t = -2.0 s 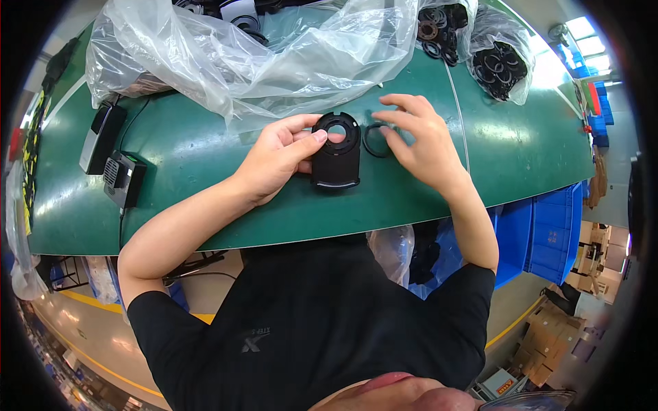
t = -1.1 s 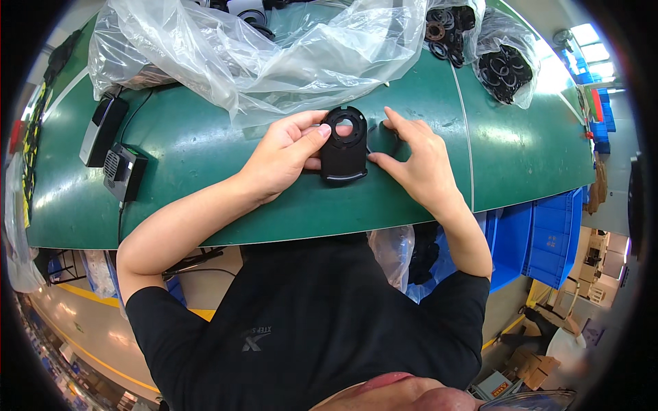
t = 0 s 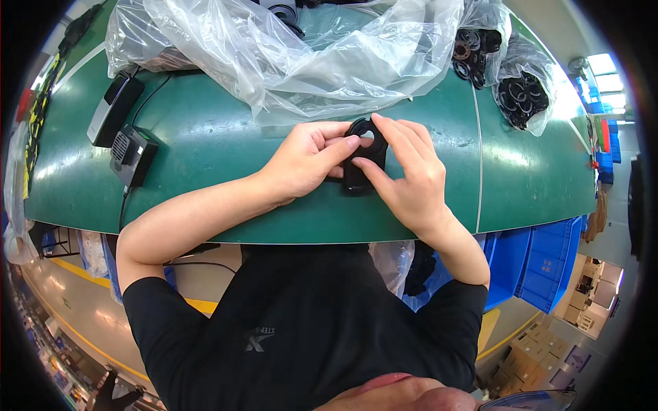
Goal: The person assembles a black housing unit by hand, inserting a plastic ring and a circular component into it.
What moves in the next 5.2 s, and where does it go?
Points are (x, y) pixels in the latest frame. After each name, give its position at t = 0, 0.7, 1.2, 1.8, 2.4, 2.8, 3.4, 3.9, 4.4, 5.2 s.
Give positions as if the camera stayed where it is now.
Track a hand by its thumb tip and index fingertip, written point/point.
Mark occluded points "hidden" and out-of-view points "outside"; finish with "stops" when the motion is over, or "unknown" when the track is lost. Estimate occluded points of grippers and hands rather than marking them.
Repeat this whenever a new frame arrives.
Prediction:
black plastic housing: (363, 158) (363, 178) (363, 185) (366, 158) (365, 155) (365, 156) (362, 156) (363, 162) (362, 180) (362, 186)
black plastic split ring: (366, 138) (371, 157) (371, 165) (369, 138) (367, 136) (367, 143) (363, 140) (365, 144) hidden hidden
left hand: (358, 139)/(369, 136) (362, 155)/(371, 148) (362, 156)/(372, 153) (360, 148)/(364, 134) (357, 155)/(366, 136) (356, 162)/(365, 142) (358, 160)/(365, 143) (361, 165)/(367, 129) (362, 155)/(371, 146) (357, 153)/(365, 149)
right hand: (369, 160)/(379, 117) (376, 144)/(373, 135) (372, 149)/(368, 146) (377, 160)/(387, 119) (384, 153)/(391, 130) (381, 162)/(390, 151) (376, 157)/(392, 124) (387, 149)/(389, 131) (376, 161)/(377, 150) (373, 160)/(369, 152)

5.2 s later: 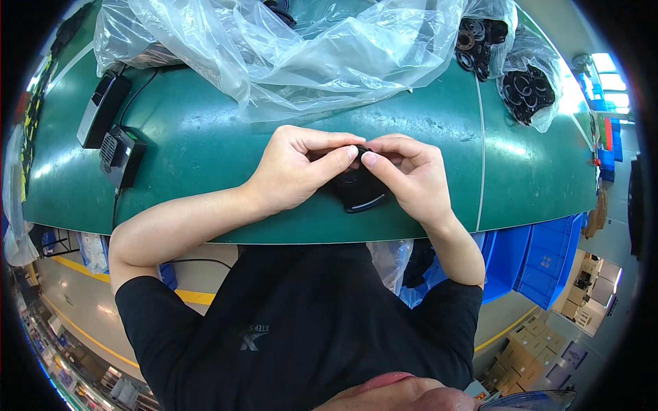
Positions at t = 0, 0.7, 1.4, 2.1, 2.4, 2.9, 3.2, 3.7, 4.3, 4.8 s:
black plastic housing: (357, 184) (364, 190) (373, 174) (373, 173) (372, 172) (371, 186) (370, 192) (402, 268) (402, 272) hidden
black plastic split ring: hidden hidden (372, 154) (371, 150) (371, 151) (371, 165) (370, 172) hidden hidden hidden
left hand: (351, 149)/(361, 144) (358, 149)/(368, 149) (360, 167)/(371, 153) (358, 163)/(370, 150) (359, 164)/(370, 150) (360, 148)/(369, 168) (358, 154)/(368, 172) (337, 135)/(352, 138) (322, 130)/(340, 130) (348, 163)/(355, 149)
right hand: (369, 156)/(365, 147) (371, 154)/(363, 155) (392, 137)/(382, 136) (384, 141)/(387, 122) (375, 159)/(367, 137) (383, 145)/(369, 156) (382, 152)/(369, 161) (420, 253)/(414, 242) (423, 263)/(423, 264) (447, 257)/(443, 248)

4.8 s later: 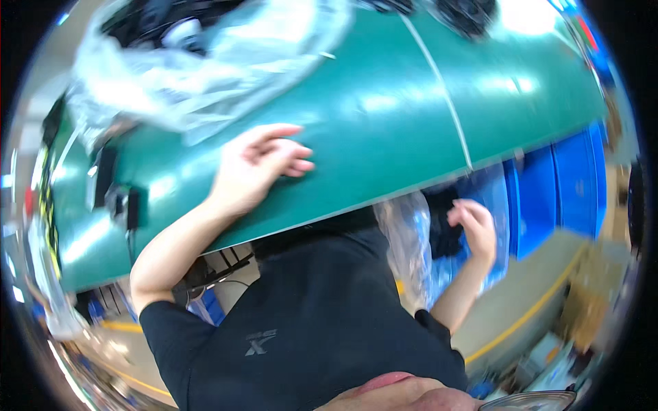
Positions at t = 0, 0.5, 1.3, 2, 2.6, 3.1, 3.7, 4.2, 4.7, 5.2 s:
black plastic housing: hidden hidden outside (307, 165) (304, 149) (300, 134) (301, 147) (301, 141) (298, 142) (299, 136)
black circular insert: hidden hidden hidden hidden (384, 5) (285, 113) (293, 124) (293, 122) (291, 123) (290, 118)
black plastic split ring: hidden hidden hidden hidden hidden hidden hidden hidden (460, 20) (345, 113)
left hand: (285, 145)/(295, 131) (305, 153)/(320, 141) (305, 145)/(324, 139) (297, 152)/(305, 132) (286, 133)/(297, 122) (269, 115)/(294, 107) (279, 128)/(296, 113) (277, 123)/(295, 112) (275, 124)/(294, 114) (270, 115)/(290, 108)
right hand: (461, 209)/(454, 202) (285, 27)/(281, 19) outside (334, 73)/(323, 62) outside (308, 123)/(294, 113) (308, 116)/(303, 103) (448, 20)/(448, 15) (459, 9)/(458, 6) (359, 137)/(352, 119)

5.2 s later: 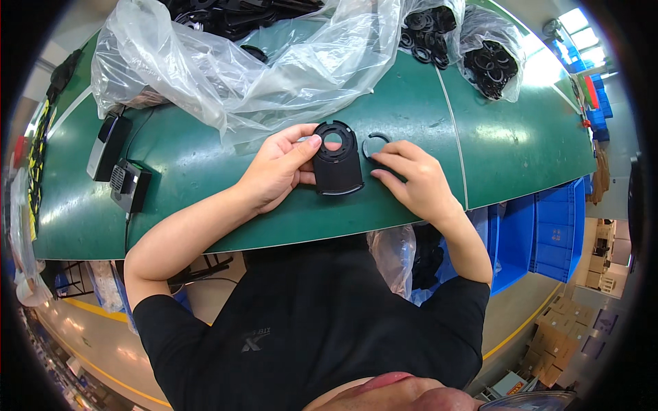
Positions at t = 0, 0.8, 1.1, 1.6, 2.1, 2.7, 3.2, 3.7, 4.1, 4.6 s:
black plastic housing: (336, 159) (339, 164) (340, 163) (337, 161) (339, 178) (339, 184) (340, 169) (338, 161) stops
black plastic split ring: (376, 148) (375, 142) (340, 145) (335, 142) (343, 158) (343, 164) (342, 149) (338, 143) (340, 145) (338, 150)
left hand: (317, 135)/(332, 132) (322, 142)/(336, 135) (322, 145)/(341, 137) (324, 147)/(341, 136) (331, 160)/(343, 152) (330, 159)/(344, 158) (328, 150)/(338, 141) (331, 162)/(338, 146) (332, 163)/(338, 143) (334, 168)/(339, 152)
right hand: (384, 171)/(382, 154) (374, 159)/(381, 123) (348, 163)/(351, 126) (342, 162)/(343, 126) (340, 148)/(341, 136) (339, 149)/(336, 147) (350, 163)/(352, 125) (351, 161)/(355, 127) (356, 160)/(360, 141) (351, 166)/(360, 155)

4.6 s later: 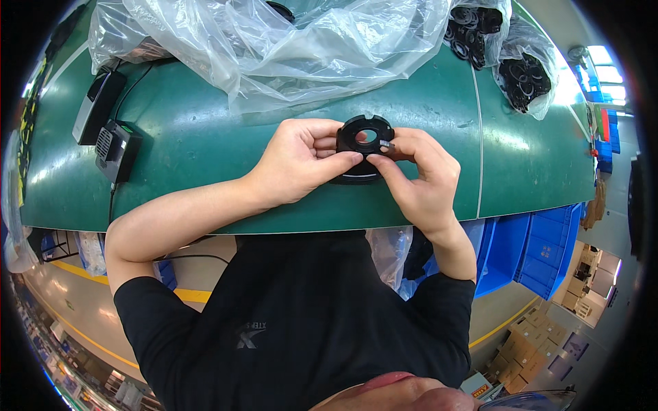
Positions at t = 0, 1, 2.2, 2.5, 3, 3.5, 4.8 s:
black plastic housing: (363, 150) (362, 147) (363, 155) (362, 155) (360, 155) (358, 155) (353, 183)
left hand: (359, 156)/(367, 137) (354, 153)/(366, 132) (348, 166)/(360, 141) (352, 164)/(363, 141) (353, 162)/(362, 141) (354, 160)/(361, 138) (351, 152)/(358, 144)
right hand: (377, 155)/(389, 145) (379, 153)/(382, 135) (371, 170)/(375, 158) (377, 166)/(383, 151) (373, 157)/(386, 142) (372, 155)/(371, 135) (370, 154)/(370, 149)

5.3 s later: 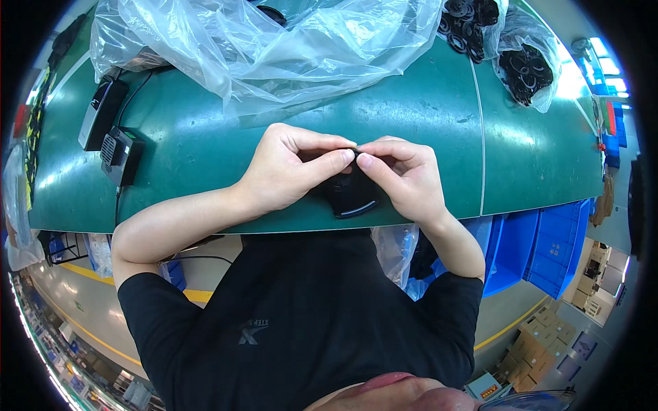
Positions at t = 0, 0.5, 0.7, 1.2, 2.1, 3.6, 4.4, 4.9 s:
black plastic housing: (350, 188) (349, 190) (358, 190) (364, 173) (359, 161) (361, 191) (427, 261) (413, 264)
black plastic split ring: hidden hidden (353, 170) (364, 156) (361, 141) (361, 171) hidden hidden
left hand: (345, 154)/(354, 149) (348, 152)/(354, 148) (351, 156)/(362, 145) (351, 151)/(366, 140) (348, 141)/(361, 126) (353, 153)/(360, 163) (338, 148)/(351, 136) unknown
right hand: (360, 158)/(356, 153) (361, 156)/(354, 154) (367, 151)/(360, 149) (382, 150)/(382, 118) (375, 146)/(373, 122) (372, 149)/(362, 152) (439, 246)/(437, 236) (426, 253)/(430, 254)

